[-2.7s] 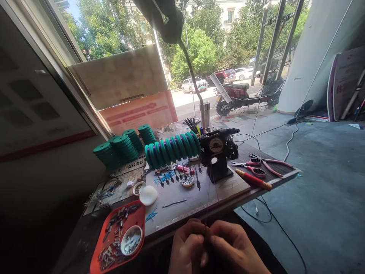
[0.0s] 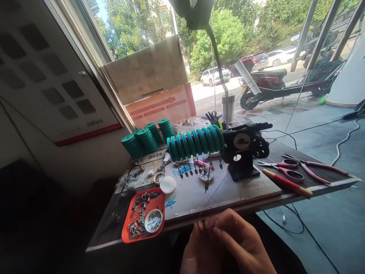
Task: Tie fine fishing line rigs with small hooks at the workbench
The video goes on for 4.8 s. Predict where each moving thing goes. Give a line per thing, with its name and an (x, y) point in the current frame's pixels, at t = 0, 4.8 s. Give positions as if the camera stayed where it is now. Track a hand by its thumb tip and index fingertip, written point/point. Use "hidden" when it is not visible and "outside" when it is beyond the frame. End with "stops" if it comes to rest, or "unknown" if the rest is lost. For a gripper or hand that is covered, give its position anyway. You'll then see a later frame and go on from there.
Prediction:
fine fishing line rig: (202, 217) (214, 204)
left hand: (206, 224)/(203, 225) (209, 245)/(207, 260)
right hand: (216, 226)/(218, 231) (218, 225)/(211, 222)

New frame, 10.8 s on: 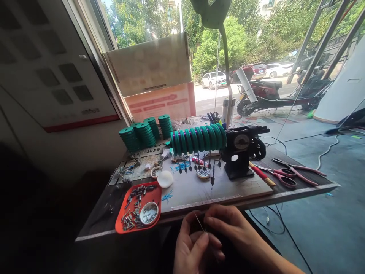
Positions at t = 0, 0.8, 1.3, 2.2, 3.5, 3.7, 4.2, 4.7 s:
fine fishing line rig: (204, 228) (207, 226) (207, 224) (207, 190) (200, 241) (195, 239) (198, 234) (201, 242)
left hand: (209, 231)/(202, 214) (211, 234)/(199, 210) (213, 232)/(203, 210) (186, 193)/(191, 197) (181, 248)/(181, 256) (165, 192)/(168, 195) (169, 186)/(172, 190) (196, 246)/(193, 245)
right hand: (206, 218)/(209, 229) (210, 218)/(212, 227) (211, 214)/(211, 222) (227, 181)/(227, 186) (198, 248)/(206, 262) (196, 235)/(204, 253) (201, 227)/(204, 246) (206, 242)/(203, 251)

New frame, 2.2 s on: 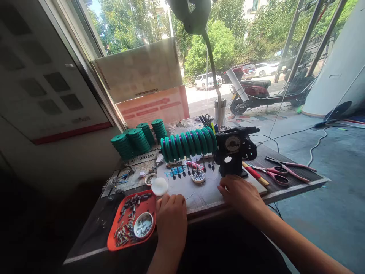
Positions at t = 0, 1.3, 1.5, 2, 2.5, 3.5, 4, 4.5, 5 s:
fine fishing line rig: (202, 196) (196, 254) (191, 252) (193, 246) (197, 254) (194, 262) (193, 261) stops
left hand: (181, 201)/(187, 204) (177, 263)/(177, 273) (160, 201)/(163, 204) (163, 194)/(166, 199) (192, 260)/(190, 257) (192, 263)/(192, 270) (191, 264)/(193, 270) (189, 265)/(192, 273) (188, 267)/outside
right hand: (222, 185)/(222, 191) (193, 263)/outside (192, 248)/(201, 267) (196, 238)/(200, 259) (203, 255)/(199, 264) (197, 252)/(202, 273) (200, 251)/(202, 272) (196, 250)/(199, 272) (196, 252)/(197, 272)

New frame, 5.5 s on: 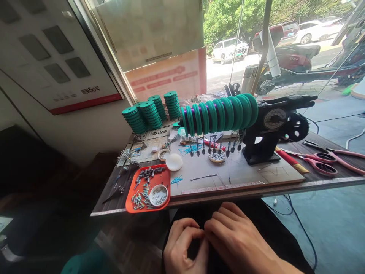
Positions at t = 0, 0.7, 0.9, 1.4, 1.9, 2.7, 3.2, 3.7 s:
fine fishing line rig: (205, 231) (207, 224) (209, 223) (211, 226) (211, 227) (213, 224) (204, 227) (202, 219)
left hand: (201, 234)/(206, 241) (200, 227)/(207, 235) (200, 225)/(209, 234) (206, 227)/(211, 232) (206, 230)/(210, 236) (208, 235)/(206, 205) (200, 229)/(200, 238) (154, 196)/(159, 199)
right hand: (213, 225)/(213, 242) (212, 217)/(215, 233) (213, 215)/(214, 231) (215, 218)/(219, 234) (216, 223)/(221, 239) (216, 219)/(220, 231) (207, 219)/(211, 232) (208, 215)/(209, 227)

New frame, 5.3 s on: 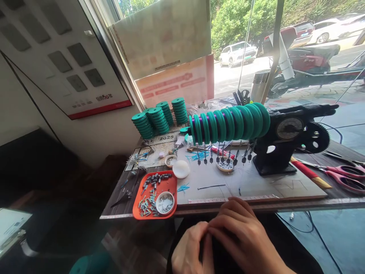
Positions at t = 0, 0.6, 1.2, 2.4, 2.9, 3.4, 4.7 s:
fine fishing line rig: (208, 228) (200, 202) (201, 202) (235, 196) (234, 195) (230, 200) (233, 194)
left hand: (202, 230)/(210, 224) (201, 228)/(196, 206) (198, 227)/(195, 204) (190, 218)/(193, 202) (190, 218)/(192, 202) (234, 205)/(226, 203) (236, 200)/(226, 194)
right hand: (215, 223)/(212, 234) (205, 200)/(204, 207) (205, 200)/(205, 208) (242, 195)/(240, 204) (242, 195)/(240, 203) (235, 198)/(236, 208) (235, 202)/(244, 215)

